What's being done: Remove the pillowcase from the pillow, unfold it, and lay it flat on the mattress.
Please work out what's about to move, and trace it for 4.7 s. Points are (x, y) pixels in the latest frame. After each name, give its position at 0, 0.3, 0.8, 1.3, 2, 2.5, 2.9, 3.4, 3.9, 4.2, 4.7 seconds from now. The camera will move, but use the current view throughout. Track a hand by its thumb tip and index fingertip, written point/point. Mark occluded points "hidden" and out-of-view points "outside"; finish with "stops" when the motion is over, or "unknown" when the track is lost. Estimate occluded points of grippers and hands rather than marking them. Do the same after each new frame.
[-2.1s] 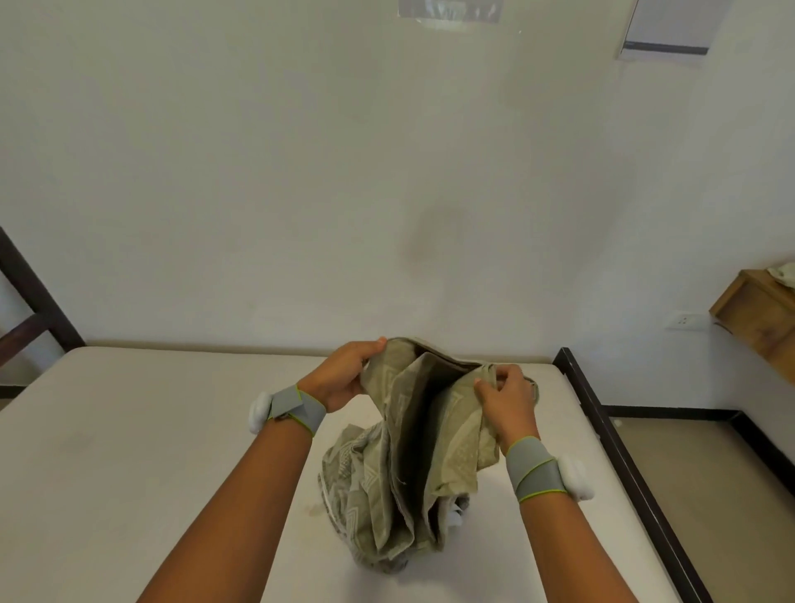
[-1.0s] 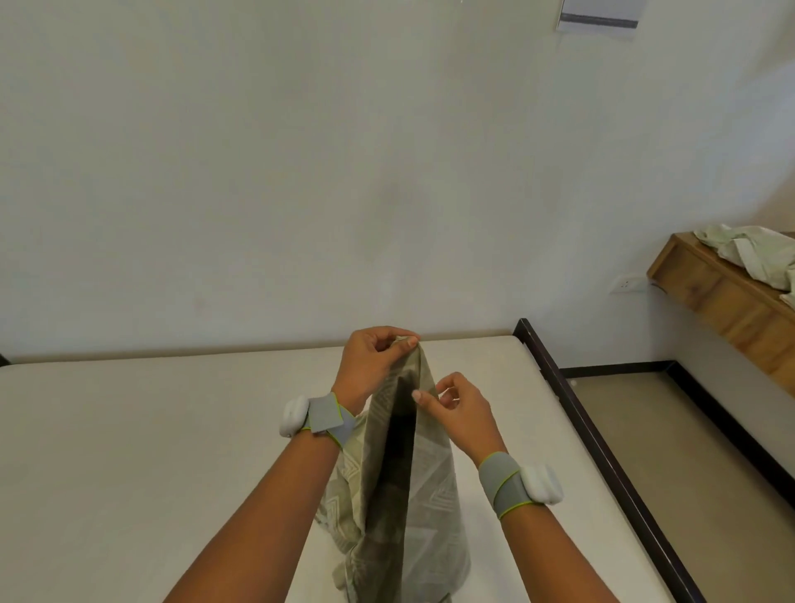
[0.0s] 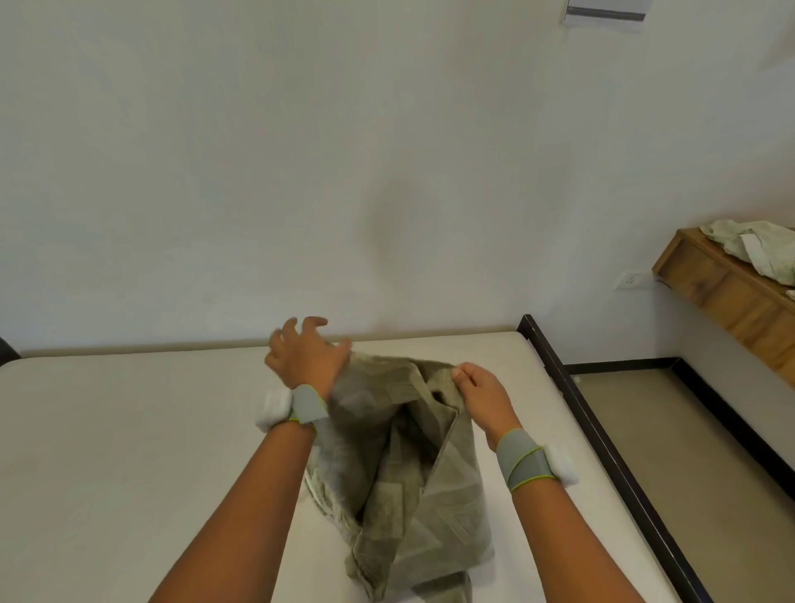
green diamond-patterned bed sheet: (404, 472) (415, 480) (390, 435) (376, 431) (361, 413) (351, 425) (377, 421) (425, 415) (392, 390) (361, 333) (378, 322)
left hand: (362, 337)/(343, 323) (434, 346)/(417, 371) (277, 284)/(298, 292) (369, 338)/(342, 305) (369, 333)/(360, 292) (348, 306)/(338, 299) (390, 314)/(387, 324) (460, 338)/(438, 299) (365, 251)/(376, 235) (245, 217)/(249, 194) (274, 237)/(257, 226)
right hand: (447, 369)/(446, 390) (432, 349)/(435, 355) (480, 394)/(460, 381) (436, 335)/(418, 319) (395, 303)/(387, 302) (444, 327)/(437, 336) (399, 343)/(421, 310) (434, 324)/(432, 332) (409, 385)/(402, 380) (395, 239)/(380, 227) (407, 172)/(391, 176)

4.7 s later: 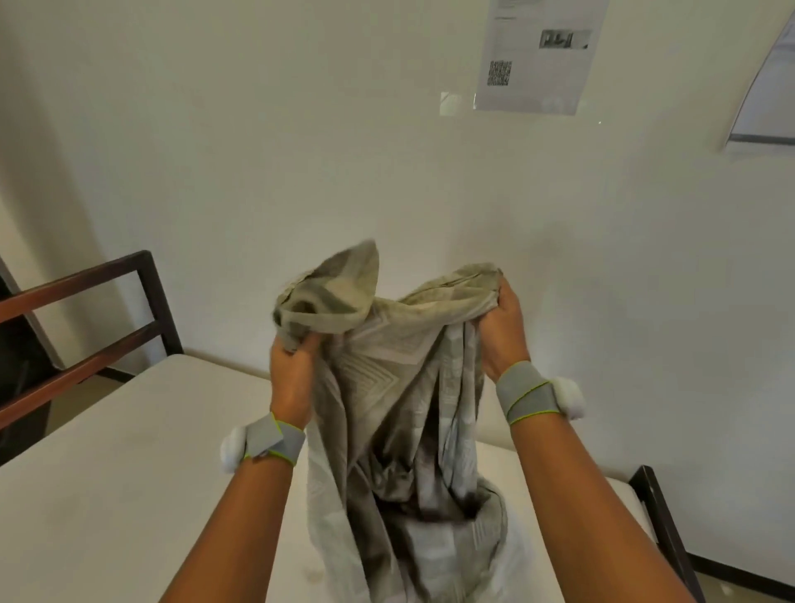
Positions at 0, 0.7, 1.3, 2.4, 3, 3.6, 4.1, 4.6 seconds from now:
green diamond-patterned bed sheet: (397, 429) (388, 527) (321, 388) (494, 450) (513, 582) (629, 479) (487, 602) outside
left hand: (326, 322)/(318, 309) (380, 433)/(403, 403) (272, 302)/(270, 293) (523, 557)/(521, 541) outside (626, 427)/(635, 404) outside outside
right hand: (466, 286)/(450, 286) (418, 503)/(430, 453) (344, 251)/(338, 242) (643, 372)/(642, 359) outside (789, 415)/(769, 406) outside outside

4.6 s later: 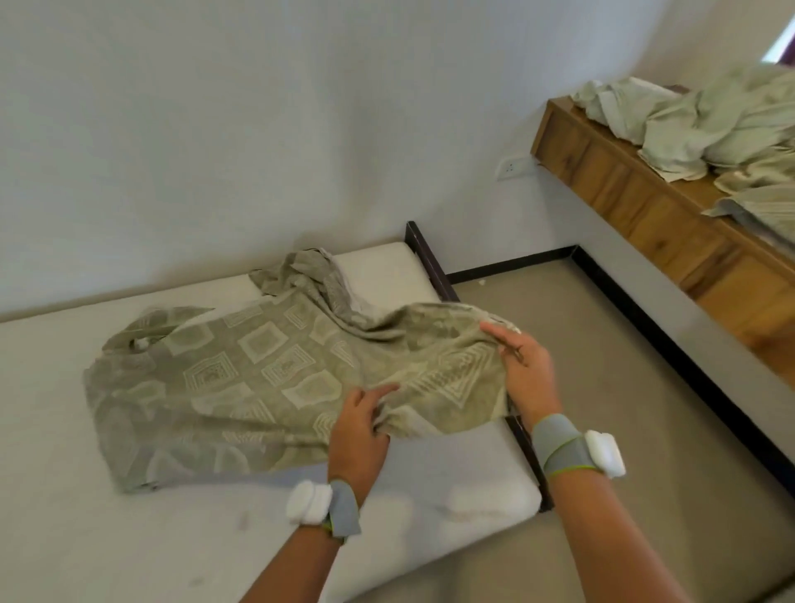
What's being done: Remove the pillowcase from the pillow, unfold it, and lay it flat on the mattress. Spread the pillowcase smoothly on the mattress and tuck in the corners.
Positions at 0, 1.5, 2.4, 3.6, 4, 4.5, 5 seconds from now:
green diamond-patterned bed sheet: (292, 379) (348, 362) (332, 342) (346, 276) (356, 293) (350, 284) (334, 295)
left hand: (377, 430)/(396, 388) (411, 326)/(409, 326) (393, 290)/(372, 300) (375, 220)/(357, 227) (419, 246)/(405, 252) (426, 262)/(410, 260) (391, 247)/(391, 260)
right hand: (502, 354)/(481, 330) (451, 307)/(443, 309) (387, 263)/(381, 261) (315, 184)/(310, 189) (402, 209)/(395, 209) (409, 210)/(407, 206) (377, 242)/(369, 236)

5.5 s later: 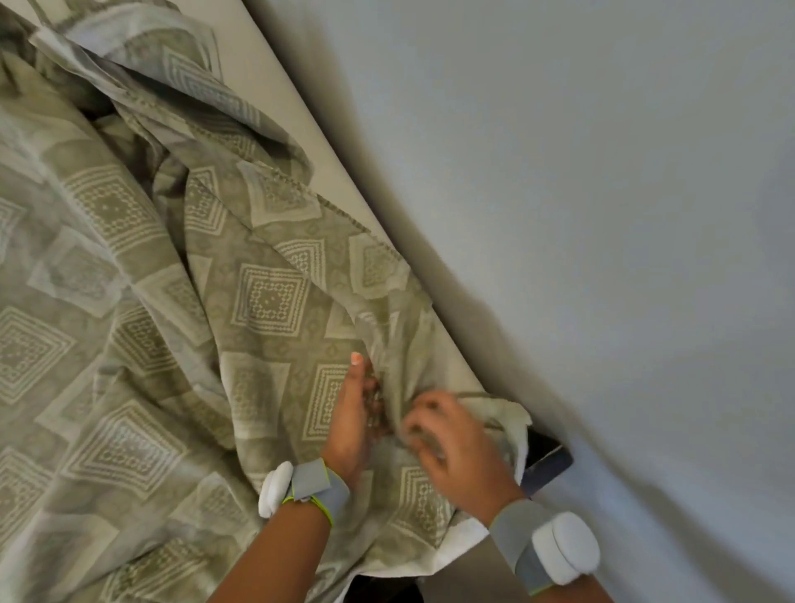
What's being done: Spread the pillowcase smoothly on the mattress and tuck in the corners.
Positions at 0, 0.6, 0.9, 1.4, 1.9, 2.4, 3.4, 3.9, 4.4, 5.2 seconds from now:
green diamond-patterned bed sheet: (211, 336) (207, 347) (227, 348) (260, 340) (261, 329) (252, 355) (295, 400) (345, 429) (332, 406) (295, 381)
left hand: (366, 354)/(398, 364) (338, 379)/(374, 372) (348, 373)/(390, 359) (440, 381)/(444, 347) (457, 335)/(437, 307) (406, 523)/(404, 465) (485, 405)/(490, 390) unknown
right hand: (403, 454)/(398, 451) (402, 450)/(416, 420) (504, 434)/(512, 431) (459, 438)/(471, 403) (473, 368)/(479, 382) (464, 496)/(478, 468) (570, 480)/(587, 474) (561, 514)/(560, 519) (649, 559)/(659, 552) (494, 501)/(519, 461)

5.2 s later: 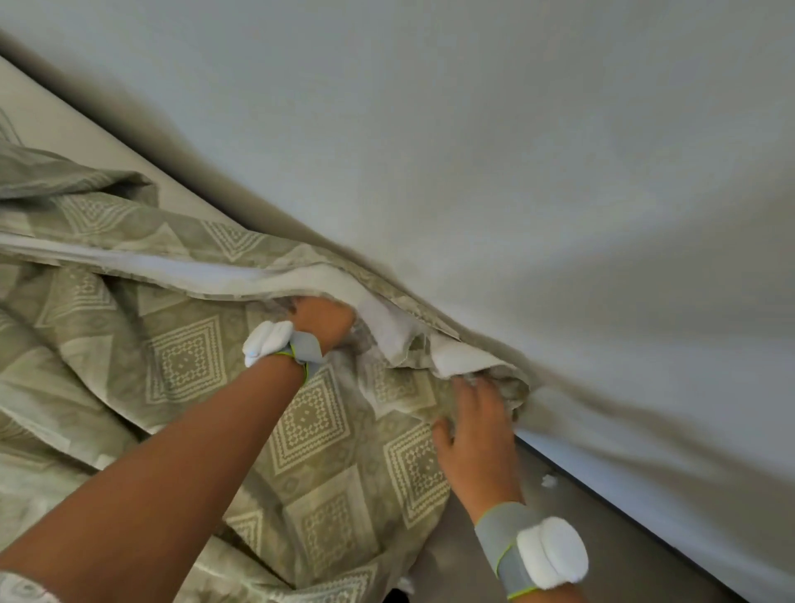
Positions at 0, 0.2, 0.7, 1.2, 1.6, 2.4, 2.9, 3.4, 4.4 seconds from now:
green diamond-patterned bed sheet: (199, 392) (201, 370) (204, 378) (216, 379) (215, 378) (181, 361) (185, 360) (191, 369) (140, 384)
left hand: (346, 303)/(331, 303) (353, 275)/(334, 270) (410, 368)/(409, 345) (421, 368)/(409, 349) (427, 352)/(412, 358) (398, 320)/(371, 347) (413, 325)/(392, 342) (374, 315)/(361, 305) (340, 373)/(317, 325)
right hand: (427, 413)/(436, 371) (407, 361)/(410, 331) (422, 363)/(425, 357) (432, 384)/(434, 385) (439, 375)/(435, 347) (439, 337)/(412, 335) (449, 350)/(446, 323) (406, 334)/(409, 345) (377, 402)/(407, 353)

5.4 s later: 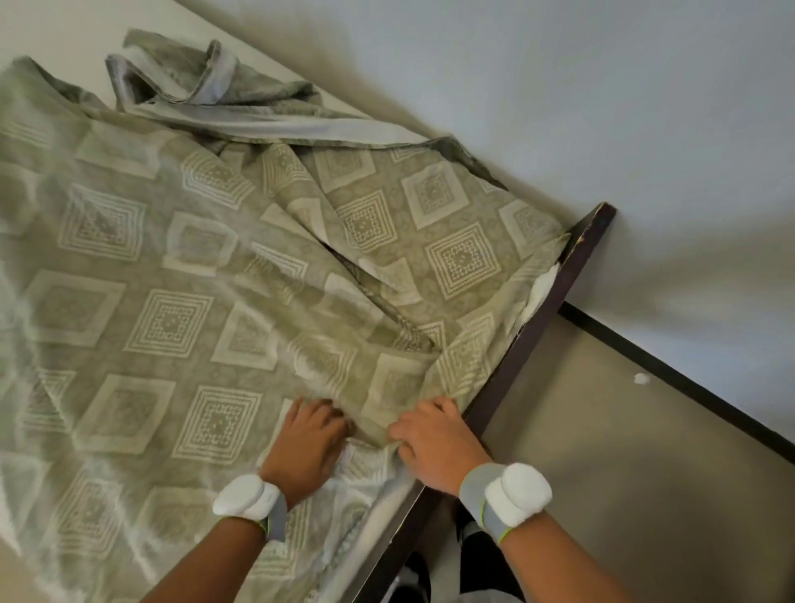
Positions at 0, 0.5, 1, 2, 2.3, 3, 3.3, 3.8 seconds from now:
green diamond-patterned bed sheet: (242, 305) (249, 348) (242, 414) (161, 416) (125, 453) (110, 504) (118, 462) (271, 369)
left hand: (345, 451)/(346, 444) (347, 507)/(330, 526) (325, 558)/(323, 579) (136, 521)/(127, 479) (125, 574)/(127, 553) outside outside (383, 493)/(414, 458)
right hand: (412, 438)/(402, 438) (398, 506)/(444, 481) (344, 596)/(334, 576) outside outside outside outside outside

